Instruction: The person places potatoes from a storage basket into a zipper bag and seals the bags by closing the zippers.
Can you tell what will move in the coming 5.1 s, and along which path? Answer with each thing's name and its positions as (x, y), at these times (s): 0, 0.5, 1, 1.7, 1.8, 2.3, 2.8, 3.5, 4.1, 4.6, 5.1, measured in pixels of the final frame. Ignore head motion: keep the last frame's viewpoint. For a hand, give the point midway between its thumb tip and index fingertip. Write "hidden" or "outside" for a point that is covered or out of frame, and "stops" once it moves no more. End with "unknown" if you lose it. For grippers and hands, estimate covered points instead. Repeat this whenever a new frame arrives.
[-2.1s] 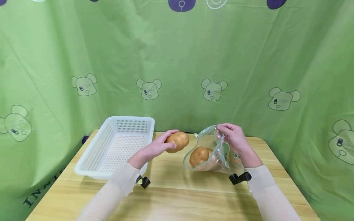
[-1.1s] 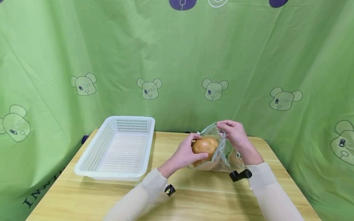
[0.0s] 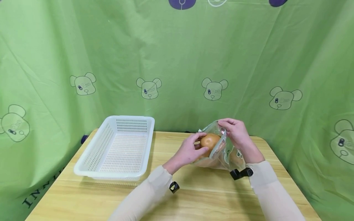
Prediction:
clear zipper bag of potatoes: (217, 150) (218, 149) (217, 149) (213, 149) (214, 149) (213, 150) (209, 147) (197, 138) (189, 135) stops
left hand: (216, 140) (220, 139) (219, 139) (206, 129) (208, 131) (207, 135) (196, 126) (185, 113) (177, 108) (171, 111) (168, 118)
right hand: (226, 121) (226, 120) (228, 120) (226, 121) (226, 121) (224, 122) (223, 125) (223, 134) (221, 141) (230, 128) (232, 122)

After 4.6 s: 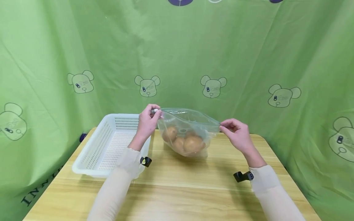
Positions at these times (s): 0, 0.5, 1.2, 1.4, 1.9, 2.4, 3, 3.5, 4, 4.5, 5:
clear zipper bag of potatoes: (186, 133) (186, 135) (190, 138) (192, 139) (194, 142) (196, 145) (196, 147) (197, 148) (196, 147) (193, 146) (191, 142)
left hand: (169, 109) (167, 116) (169, 128) (172, 131) (179, 132) (184, 135) (185, 136) (186, 136) (185, 135) (181, 133) (173, 127)
right hand: (228, 126) (231, 120) (233, 120) (236, 121) (226, 125) (200, 132) (189, 135) (190, 136) (193, 136) (204, 135) (221, 131)

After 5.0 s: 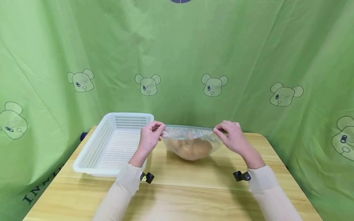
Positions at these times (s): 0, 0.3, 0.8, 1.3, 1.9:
left hand: (174, 126) (168, 122) (167, 118) (168, 103) (172, 101)
right hand: (222, 131) (231, 128) (235, 124) (239, 109) (231, 108)

